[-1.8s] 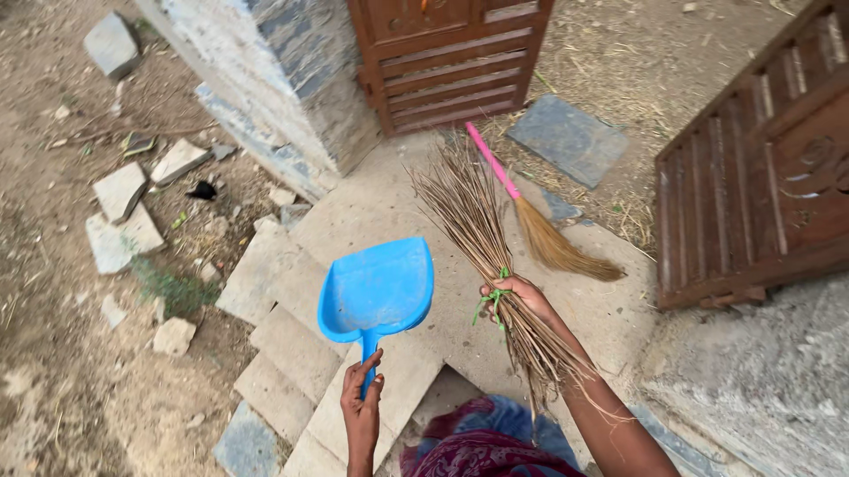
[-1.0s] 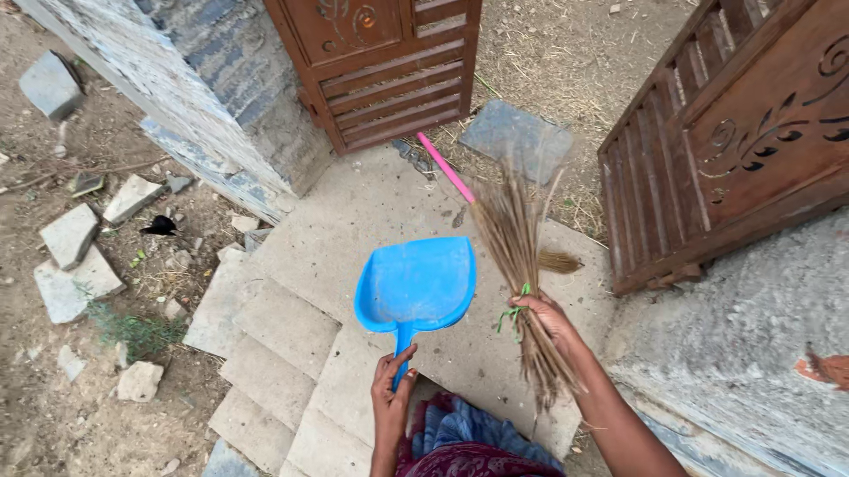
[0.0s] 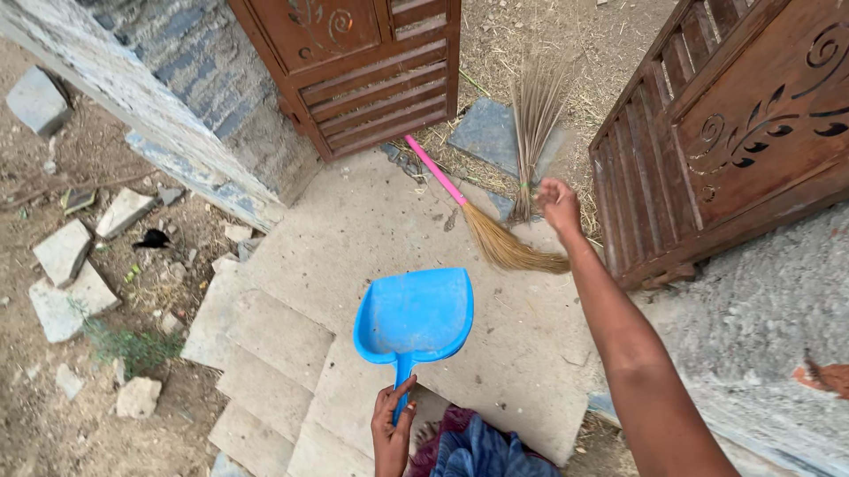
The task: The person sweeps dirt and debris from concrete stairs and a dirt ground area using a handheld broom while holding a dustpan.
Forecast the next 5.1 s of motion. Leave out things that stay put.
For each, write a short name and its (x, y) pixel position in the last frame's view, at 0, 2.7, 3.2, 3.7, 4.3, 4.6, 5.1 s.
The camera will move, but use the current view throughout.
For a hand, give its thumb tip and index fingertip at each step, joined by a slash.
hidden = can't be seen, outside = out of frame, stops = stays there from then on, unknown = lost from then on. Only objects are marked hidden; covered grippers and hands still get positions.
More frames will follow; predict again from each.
blue plastic dustpan: (413, 318) hidden hidden (242, 362) (245, 388) (335, 366) (282, 357)
grass broom with pink handle: (467, 207) (517, 275) (493, 288) (469, 304) (436, 284) (431, 273) (504, 305)
right hand: (538, 197)/(541, 184) (491, 278)/(513, 259) (484, 282)/(489, 273) (455, 310)/(449, 301) (439, 291)/(427, 279) (428, 284)/(432, 272) (485, 324)/(492, 318)

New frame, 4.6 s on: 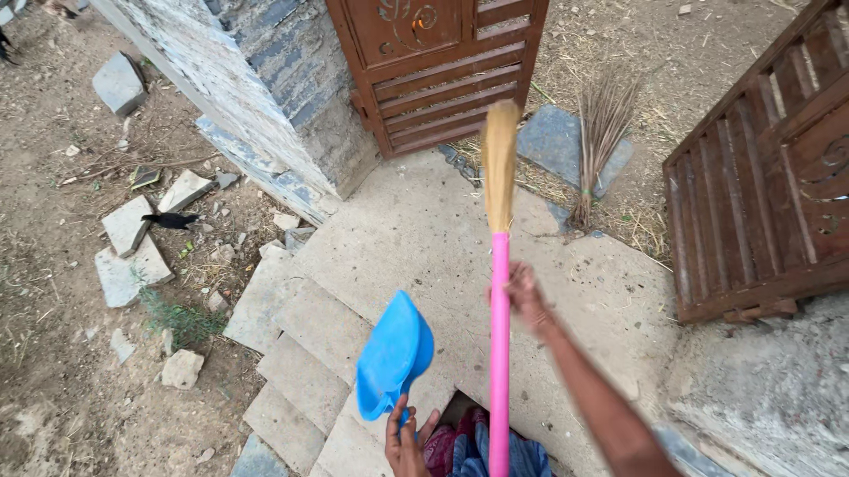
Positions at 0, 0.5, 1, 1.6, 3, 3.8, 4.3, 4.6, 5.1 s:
blue plastic dustpan: (395, 355) (353, 338) (409, 309) (418, 298) (350, 322) (314, 357) (326, 352) (331, 340) (333, 358)
grass broom with pink handle: (500, 272) (572, 314) (636, 340) (648, 369) (601, 357) (478, 298) (525, 267) (485, 238) (453, 232)
left hand: (409, 420)/(405, 399) (387, 408)/(379, 383) (422, 384)/(419, 359) (430, 379)/(425, 355) (379, 397)/(375, 373) (344, 427)/(340, 405) (357, 418)/(354, 397) (362, 402)/(356, 384) (366, 410)/(359, 395)
right hand: (501, 283)/(504, 271) (552, 332)/(558, 326) (601, 364)/(599, 365) (595, 374)/(586, 380) (564, 404)/(568, 408) (483, 364)/(489, 361) (514, 322)/(518, 319) (529, 315)/(532, 290) (519, 292)/(509, 264)

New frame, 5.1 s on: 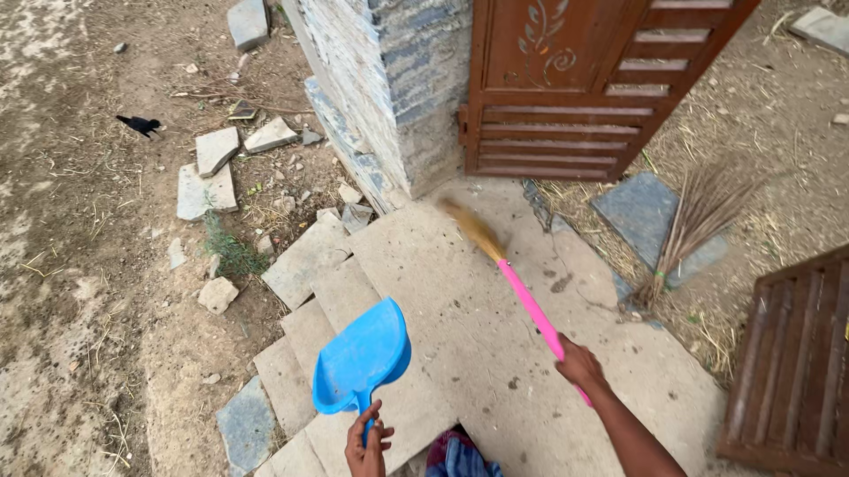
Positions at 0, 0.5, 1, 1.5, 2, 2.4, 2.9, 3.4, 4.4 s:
blue plastic dustpan: (361, 359) (339, 375) (331, 379) (328, 390) (325, 409) (315, 415) (300, 442) (306, 437) (330, 422)
grass broom with pink handle: (512, 278) (489, 261) (505, 273) (435, 291) (453, 325) (439, 293) (419, 308) (427, 300) (485, 320)
left hand: (375, 421)/(373, 404) (361, 438)/(359, 420) (351, 452)/(350, 429) (347, 462)/(347, 440) (349, 475)/(346, 455) outside/(339, 466) outside outside outside/(349, 471)
right hand: (559, 364)/(558, 331) (505, 324)/(509, 308) (519, 351)/(524, 332) (501, 370)/(501, 351) (463, 410)/(471, 394) (466, 386)/(471, 361) (450, 373)/(452, 348) (442, 374)/(446, 356) (492, 399)/(497, 389)

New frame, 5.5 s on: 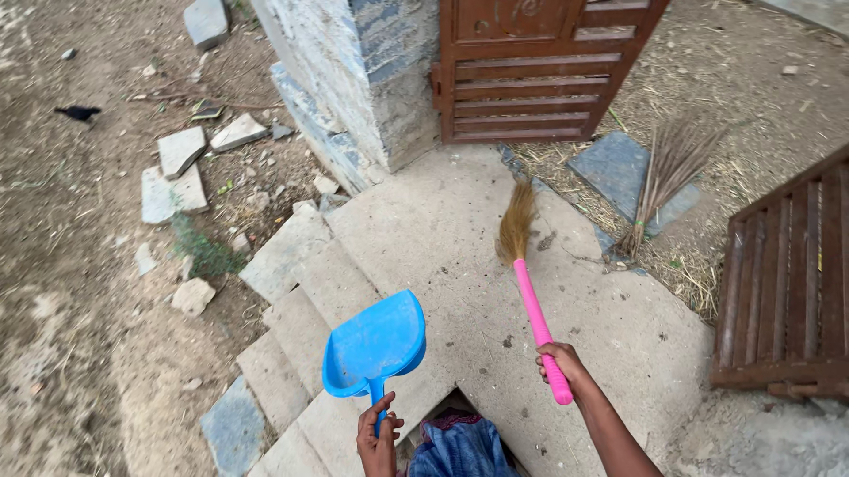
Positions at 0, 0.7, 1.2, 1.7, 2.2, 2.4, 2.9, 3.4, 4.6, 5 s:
blue plastic dustpan: (374, 346) (381, 402) (355, 402) (316, 415) (307, 453) (342, 432) (372, 430) (379, 430) (394, 453) (378, 458)
grass broom with pink handle: (524, 278) (512, 315) (512, 314) (486, 349) (466, 369) (415, 380) (570, 390) (428, 405) (577, 380) (640, 390)
left hand: (386, 417)/(389, 397) (380, 471)/(387, 452) (358, 468)/(362, 448) (325, 473)/(327, 454) outside outside/(353, 469) outside/(380, 474) outside outside outside
right hand: (537, 344)/(537, 347) (514, 389)/(519, 384) (525, 393)/(527, 383) outside/(559, 454) outside/(507, 449) outside/(488, 466) outside outside/(491, 474) outside/(613, 471) (637, 465)/(628, 453)

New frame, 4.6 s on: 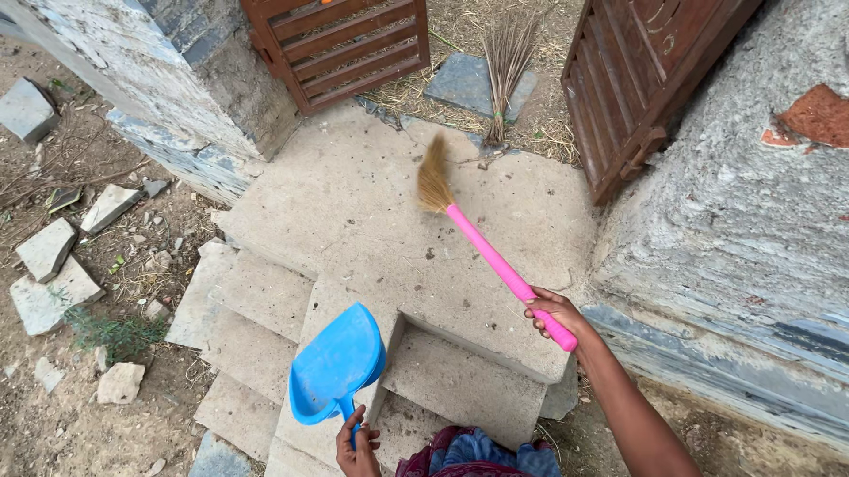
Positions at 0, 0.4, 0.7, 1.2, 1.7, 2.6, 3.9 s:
blue plastic dustpan: (337, 366) (323, 376) (328, 379) (324, 378) (355, 355) (357, 365) (353, 378)
grass broom with pink handle: (467, 227) (514, 206) (485, 212) (540, 212) (540, 244) (560, 246) (509, 304)
left hand: (361, 427)/(358, 408) (351, 435)/(348, 417) (353, 436)/(349, 418) (350, 433)/(347, 416) (374, 421)/(373, 402) (373, 421)/(372, 402) (372, 440)/(370, 423)
right hand: (530, 302)/(527, 286) (536, 265)/(530, 264) (536, 273)/(527, 269) (556, 286)/(555, 276) (547, 311)/(540, 311) (537, 317)/(540, 318) (538, 413)/(542, 389)

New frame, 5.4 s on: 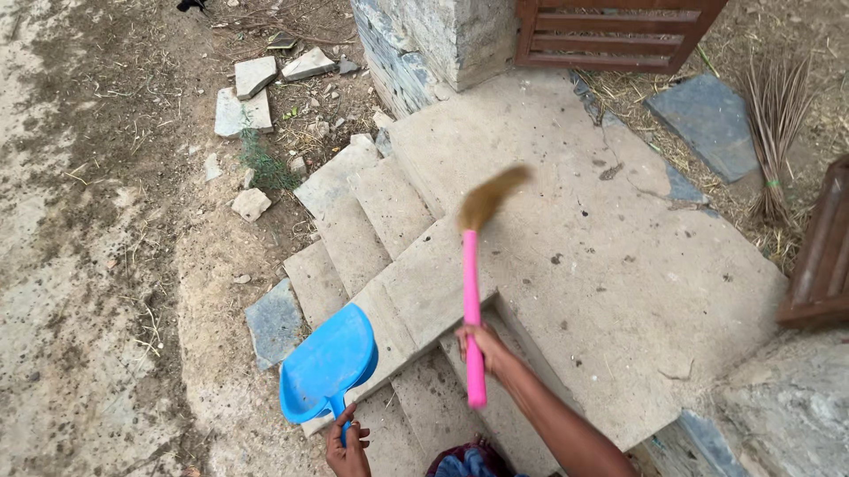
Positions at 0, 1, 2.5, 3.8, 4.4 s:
blue plastic dustpan: (328, 366) (346, 340) (328, 289) (323, 325) (330, 303)
grass broom with pink handle: (471, 258) (479, 231) (428, 254) (430, 334) (480, 361)
left hand: (352, 422)/(350, 404) (365, 398)/(363, 381) (324, 334)/(332, 323) (314, 373)/(320, 359) (321, 345)/(328, 333)
right hand: (458, 331)/(462, 328) (494, 292)/(493, 296) (396, 318)/(399, 319) (332, 390)/(351, 387) (391, 376)/(404, 380)

